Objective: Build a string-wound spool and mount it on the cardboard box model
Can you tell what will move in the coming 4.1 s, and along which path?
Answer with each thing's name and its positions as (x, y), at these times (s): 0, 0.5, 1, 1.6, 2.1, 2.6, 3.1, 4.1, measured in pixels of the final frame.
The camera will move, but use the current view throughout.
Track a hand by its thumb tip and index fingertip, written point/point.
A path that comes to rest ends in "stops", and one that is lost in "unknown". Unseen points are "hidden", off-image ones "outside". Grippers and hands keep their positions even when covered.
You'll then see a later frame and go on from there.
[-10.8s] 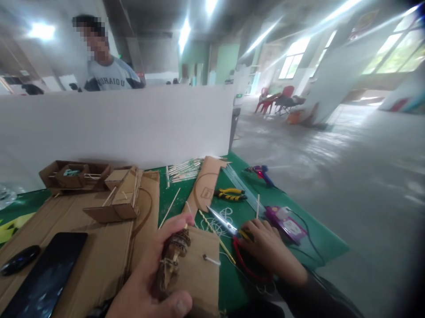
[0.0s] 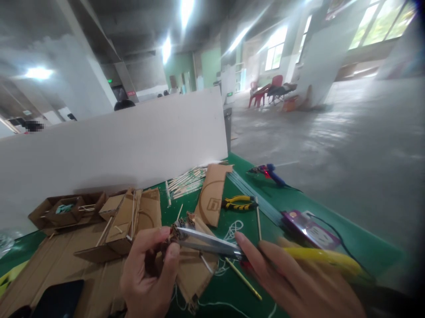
scissors with red and yellow handles: (240, 254) (240, 253) (239, 243) (241, 256) (242, 243) (242, 256) (241, 250) (240, 242)
cardboard box model with spool: (193, 265) (193, 264) (193, 264) (193, 265) (195, 262) (194, 263) (195, 252) (201, 249)
left hand: (171, 242)/(167, 233) (171, 243)/(168, 235) (172, 243)/(169, 235) (171, 242)/(169, 234) (171, 244)/(169, 235) (171, 244)/(169, 235) (175, 240)/(162, 219) (168, 244)/(158, 225)
right hand: (267, 263)/(237, 240) (266, 263)/(237, 239) (265, 249)/(236, 230) (269, 266)/(236, 237) (273, 254)/(237, 227) (279, 270)/(237, 240) unknown

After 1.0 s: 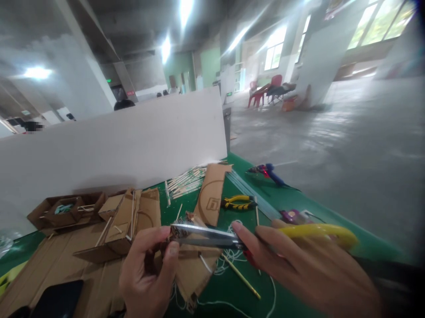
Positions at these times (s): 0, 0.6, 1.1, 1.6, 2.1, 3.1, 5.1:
scissors with red and yellow handles: (238, 242) (240, 255) (240, 243) (241, 255) (240, 249) (239, 241) (228, 285)
cardboard box model with spool: (193, 263) (192, 265) (194, 262) (194, 263) (194, 252) (201, 249) (192, 248)
left hand: (171, 242)/(169, 234) (170, 241)/(168, 233) (170, 243)/(168, 234) (170, 243)/(169, 235) (174, 239)/(161, 219) (167, 243)/(157, 224) unknown
right hand: (263, 248)/(235, 229) (268, 265)/(234, 236) (271, 252)/(236, 226) (277, 268)/(236, 239) unknown

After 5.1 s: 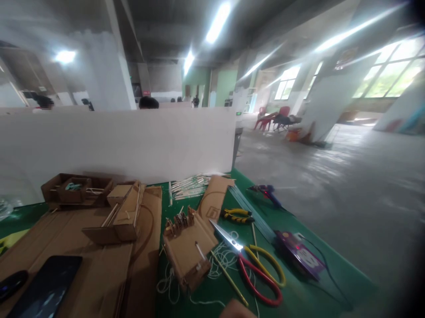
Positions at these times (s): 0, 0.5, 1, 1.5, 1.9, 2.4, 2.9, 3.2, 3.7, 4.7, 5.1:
cardboard box model with spool: (189, 249) (189, 249) (188, 247) (189, 238) (190, 241) (201, 254) (201, 261) (203, 263) (209, 273) (210, 274) (210, 277)
white string: (224, 260) (224, 260) (224, 260) (200, 248) (220, 246) (194, 219) (195, 228) (197, 240) (197, 231) (200, 252) (200, 251)

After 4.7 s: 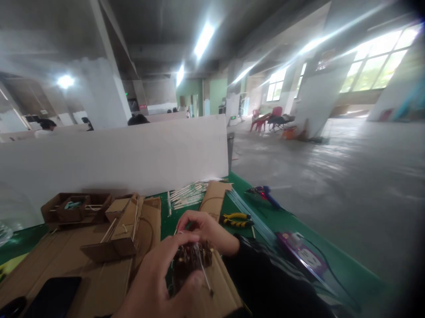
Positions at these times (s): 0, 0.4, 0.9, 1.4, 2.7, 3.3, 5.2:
cardboard box model with spool: (209, 283) (208, 285) (214, 280) (212, 280) (223, 284) (222, 280) hidden
white string: (200, 261) (199, 259) (200, 263) (198, 262) (202, 265) (202, 261) (199, 250)
left hand: (193, 269)/(196, 239) (189, 247)/(192, 239) (196, 256)/(188, 252) (198, 256)/(189, 252) (188, 262)/(192, 261) (186, 261)/(189, 261) (181, 268)/(179, 281)
right hand: (177, 235)/(182, 235) (197, 224)/(194, 217) (211, 295)/(206, 241) (221, 301)/(219, 230) (234, 314)/(222, 239) (239, 316)/(221, 241) unknown

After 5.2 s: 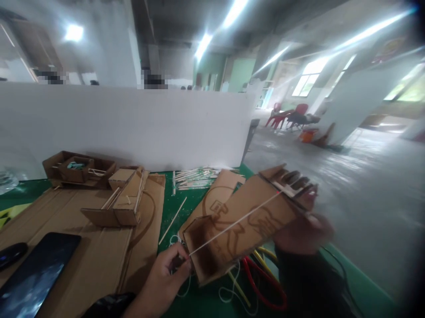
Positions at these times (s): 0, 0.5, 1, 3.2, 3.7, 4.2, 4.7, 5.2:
cardboard box model with spool: hidden (222, 224) (217, 218) (258, 206) (259, 207) (259, 207) (258, 198) (248, 196)
white string: (212, 240) (200, 244) (195, 245) (207, 251) (204, 253) (214, 275) (210, 261) (209, 261)
left hand: (193, 257)/(187, 268) (191, 257)/(188, 266) (190, 251)/(188, 259) (179, 233)/(176, 236) (173, 250)/(175, 254) (188, 278)/(192, 283) (182, 249)/(181, 237) (179, 257)/(180, 261)

